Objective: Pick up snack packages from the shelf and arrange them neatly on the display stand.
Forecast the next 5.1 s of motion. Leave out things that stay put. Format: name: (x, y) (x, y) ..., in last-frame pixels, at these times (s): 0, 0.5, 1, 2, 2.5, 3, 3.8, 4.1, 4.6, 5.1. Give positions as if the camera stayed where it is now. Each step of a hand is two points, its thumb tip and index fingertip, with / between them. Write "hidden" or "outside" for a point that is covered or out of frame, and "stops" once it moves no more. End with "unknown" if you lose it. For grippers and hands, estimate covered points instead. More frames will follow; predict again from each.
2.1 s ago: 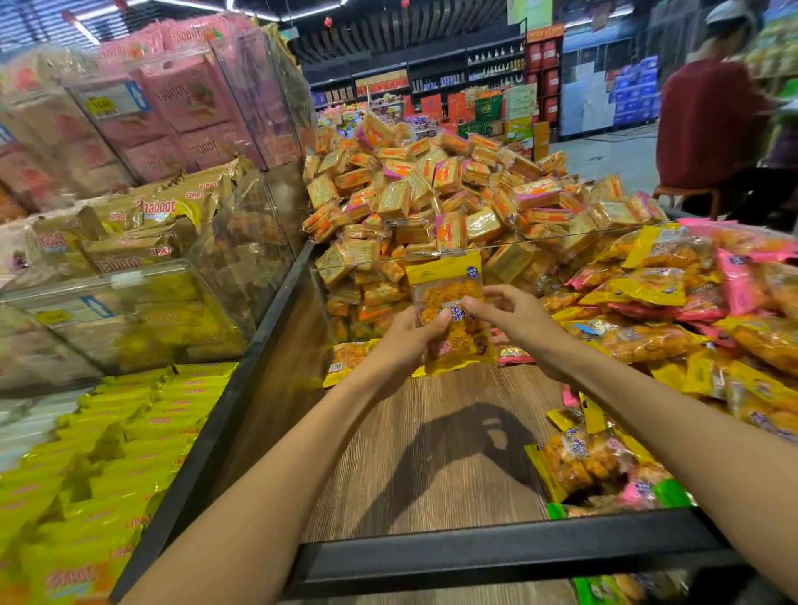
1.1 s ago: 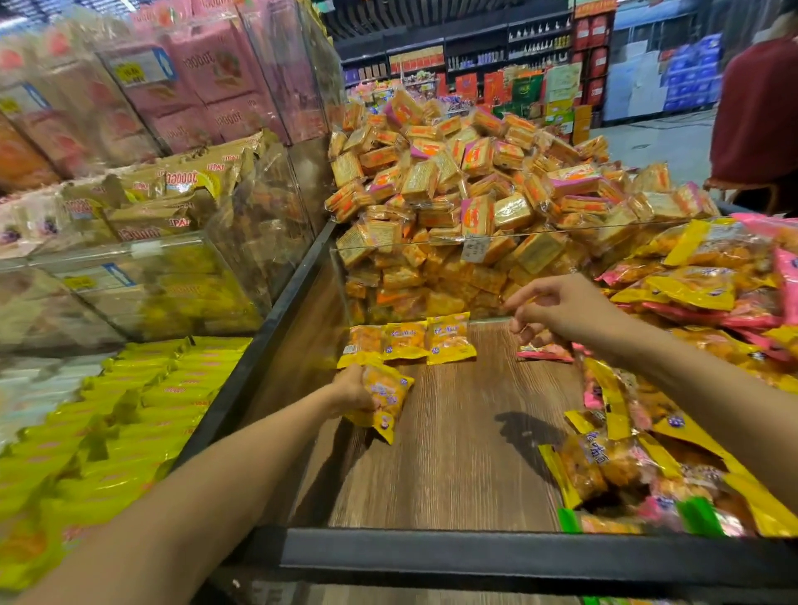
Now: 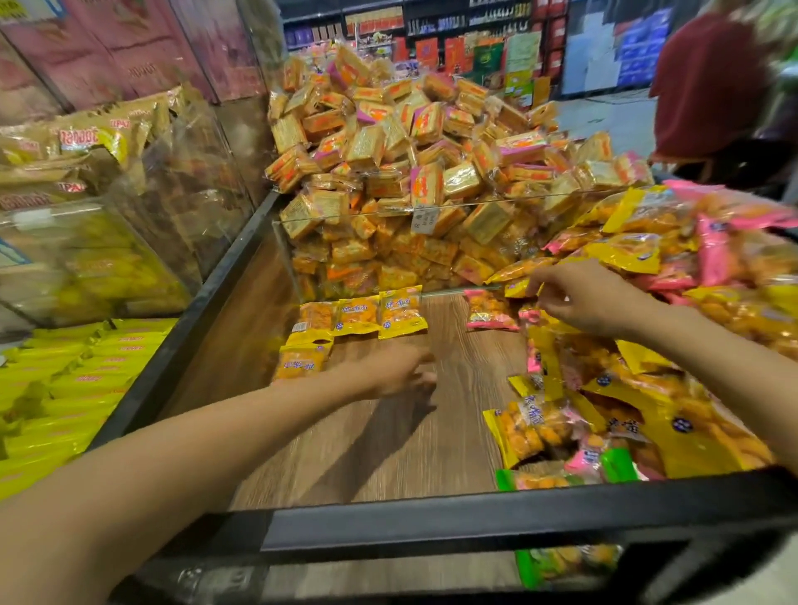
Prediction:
yellow snack packet: (531, 428) (534, 431) (455, 376) (425, 310) (428, 322) (420, 315) (408, 291) (411, 294) (414, 266) (417, 247)
left hand: (436, 371)/(435, 352) (530, 434)/(516, 419) (454, 386)/(436, 379) (444, 317)/(439, 312) (414, 282)/(420, 296) (406, 264)/(412, 291) (370, 250)/(383, 283) (374, 246)/(383, 285) (421, 332)/(410, 280) (427, 264)/(424, 256)
right hand: (541, 301)/(528, 296) (571, 287)/(553, 283) (533, 298)/(520, 294) (441, 259)/(439, 278) (437, 271)/(435, 285) (441, 254)/(430, 276) (410, 317)/(411, 275) (441, 333)/(425, 302) (440, 305)/(432, 276) (427, 295)/(441, 246)

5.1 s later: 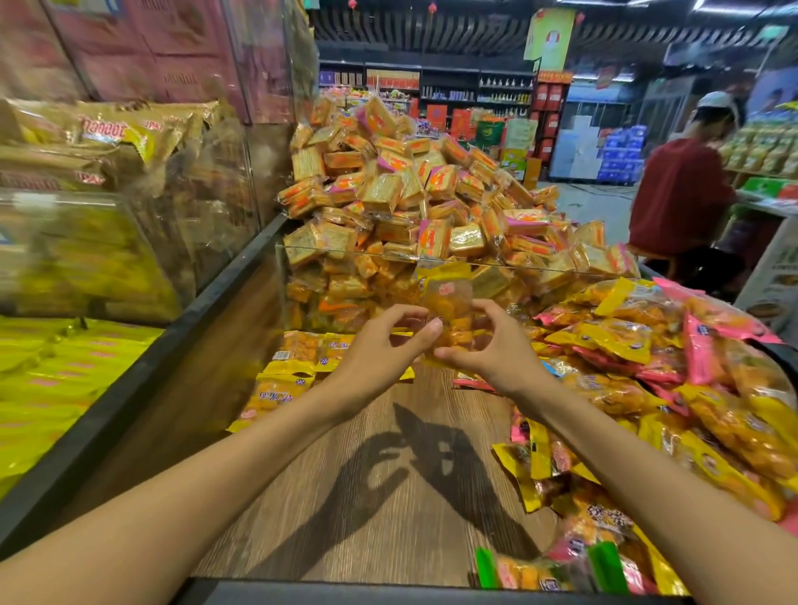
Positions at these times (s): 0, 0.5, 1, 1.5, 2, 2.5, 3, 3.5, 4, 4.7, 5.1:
yellow snack packet: (448, 308) (420, 322) (411, 339) (339, 407) (329, 408) stops
pink snack packet: (473, 379) (473, 379) (473, 379) (473, 379) (473, 379) (473, 379) (497, 371) (457, 361) (450, 358) (424, 361) (416, 338)
left hand: (440, 321)/(435, 311) (420, 324)/(424, 314) (406, 348)/(385, 303) (336, 404)/(323, 385) (337, 429)/(357, 397) (464, 350)/(445, 351) (490, 379)/(479, 370) (444, 371)/(443, 362) (441, 382)/(427, 346) (401, 308)/(413, 332) (405, 294)/(413, 321)
right hand: (432, 351)/(451, 304) (440, 315)/(452, 291) (439, 340)/(445, 325) (474, 350)/(475, 327) (482, 366)/(481, 341) (547, 366)/(537, 339) (537, 353)/(530, 306) (539, 352)/(534, 313) (466, 304)/(453, 327) (428, 338)/(427, 325) (433, 384)/(420, 343)

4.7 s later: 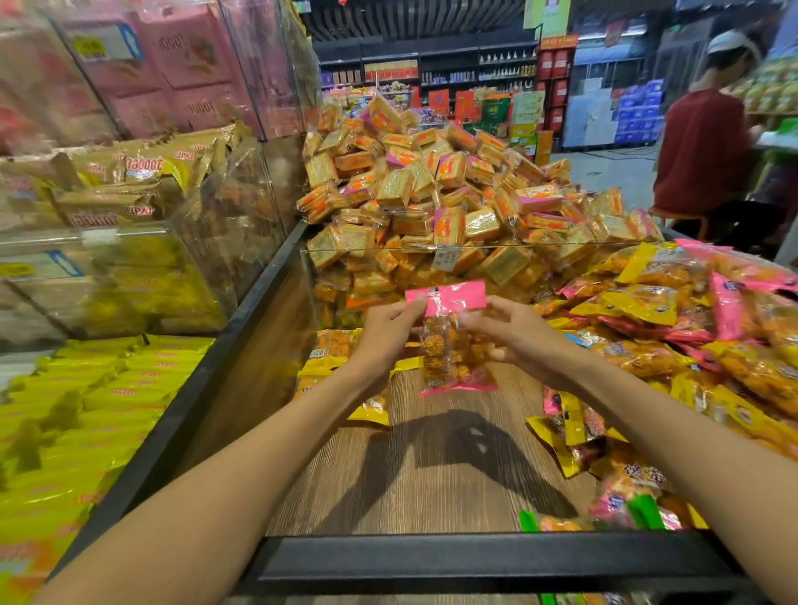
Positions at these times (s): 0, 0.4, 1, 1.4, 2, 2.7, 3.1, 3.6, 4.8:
pink snack packet: (451, 339) (443, 320) (471, 299) (440, 299) (453, 325) (431, 404) (421, 395) (412, 394) (412, 394)
yellow snack packet: hidden hidden hidden hidden hidden hidden hidden (598, 363) (565, 342)
left hand: (425, 296)/(438, 317) (428, 281)/(437, 307) (455, 318)/(440, 292) (436, 301)/(443, 312) (449, 333)/(445, 323) (420, 393)/(401, 378) (424, 422)/(450, 399) (587, 374)/(559, 363) (561, 349)/(541, 337)
right hand: (453, 320)/(451, 309) (462, 363)/(446, 327) (476, 316)/(486, 285) (447, 325)/(435, 292) (462, 318)/(465, 312) (549, 306)/(544, 290) (570, 319)/(560, 302) (592, 319)/(580, 311) (616, 277)/(601, 264)

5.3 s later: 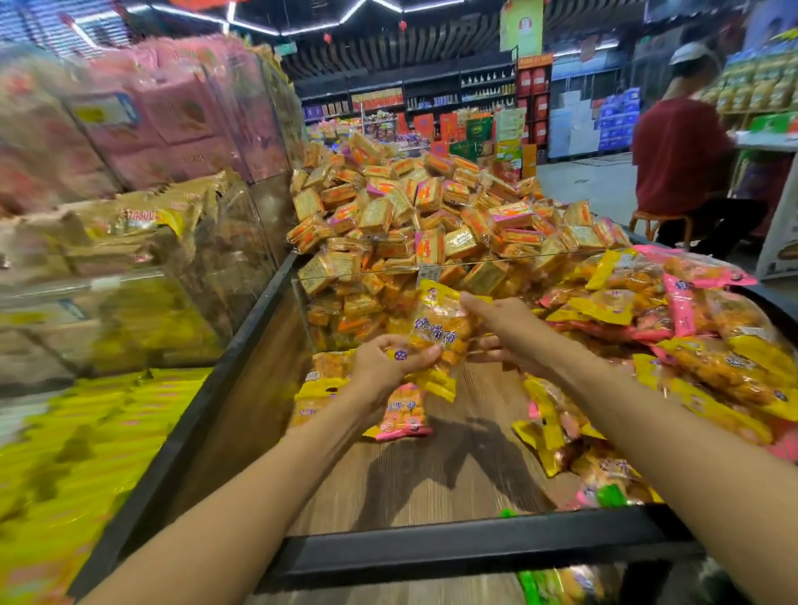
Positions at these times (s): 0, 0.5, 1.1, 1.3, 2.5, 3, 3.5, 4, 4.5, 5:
yellow snack packet: (438, 337) (428, 368) (403, 359) (401, 353) (391, 325) (419, 334) (335, 434) (302, 492) (291, 498) (296, 500)
left hand: (443, 354)/(423, 347) (412, 307)/(418, 336) (378, 300)/(383, 324) (370, 298)/(378, 321) (410, 313)/(409, 318) (423, 326)/(401, 303) (346, 430)/(332, 396) (330, 487)/(337, 426) (325, 478)/(339, 433) (552, 359)/(526, 373)
right hand: (457, 296)/(457, 315) (432, 319)/(432, 326) (413, 351)/(405, 350) (425, 398)/(408, 351) (411, 341)/(408, 305) (431, 322)/(437, 315) (440, 340)/(441, 334) (431, 351)/(430, 345) (453, 350)/(452, 342) (602, 344)/(605, 341)

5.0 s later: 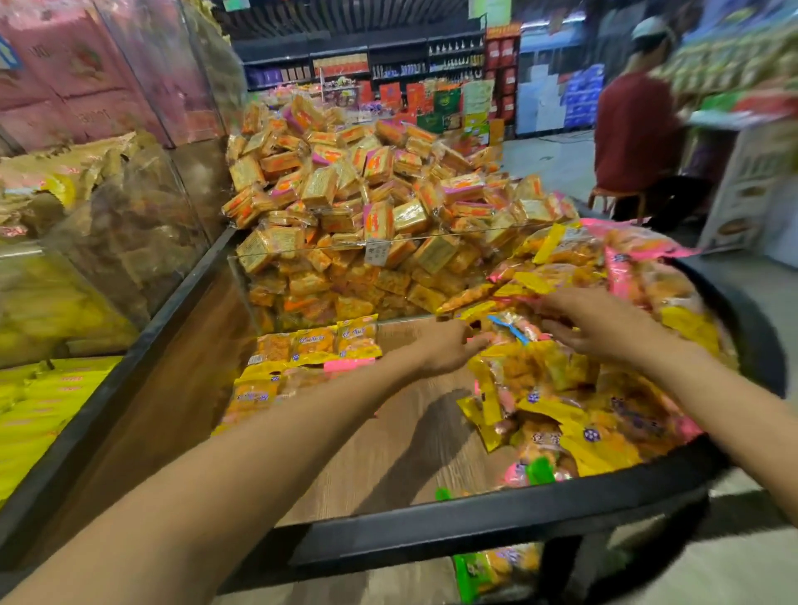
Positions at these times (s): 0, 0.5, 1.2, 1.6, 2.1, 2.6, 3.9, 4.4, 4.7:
yellow snack packet: (505, 372) (515, 365) (350, 320) (370, 332) (332, 330) (346, 309) (328, 300) (330, 347) (303, 447)
left hand: (492, 335)/(469, 350) (515, 385)/(502, 365) (350, 327)/(343, 318) (361, 311)/(360, 323) (302, 291)/(310, 309) (338, 295)/(337, 317) (330, 297)/(325, 315) (331, 343)/(315, 333) (310, 447)/(296, 440)
right hand: (541, 319)/(545, 316) (550, 314)/(548, 309) (374, 267)/(380, 296) (375, 284)/(388, 307) (331, 358)/(333, 325) (355, 353)/(348, 320) (344, 294)/(355, 267) (351, 304)/(370, 297) (377, 282)/(382, 270)

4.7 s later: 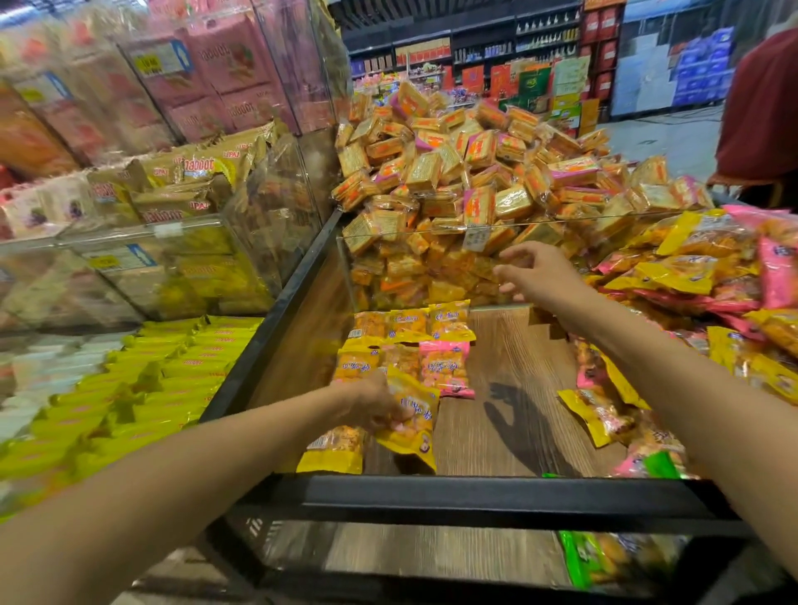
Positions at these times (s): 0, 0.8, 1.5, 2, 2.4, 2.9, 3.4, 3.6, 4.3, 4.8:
yellow snack packet: (408, 415) (386, 437) hidden hidden (393, 432) stops
yellow snack packet: hidden (616, 335) (614, 337) (600, 330) (516, 317) (473, 309) (477, 318) (472, 326) (448, 303) (462, 282)
left hand: (414, 417)/(401, 409) (407, 461)/(421, 408) (616, 321)/(595, 338) (602, 327)/(569, 313) (511, 321)/(494, 312) (470, 320)/(449, 299) (452, 281)/(456, 295) (441, 283)/(446, 302) (407, 259)/(419, 284) (454, 333)/(437, 286)
right hand: (493, 264)/(496, 253) (644, 296)/(644, 278) (654, 297)/(648, 283) (656, 298)/(651, 276) (658, 303)/(653, 289) (489, 262)/(503, 268) (474, 273)/(471, 284) (474, 272)/(466, 293) (465, 354)/(448, 321) (465, 307)/(458, 279)

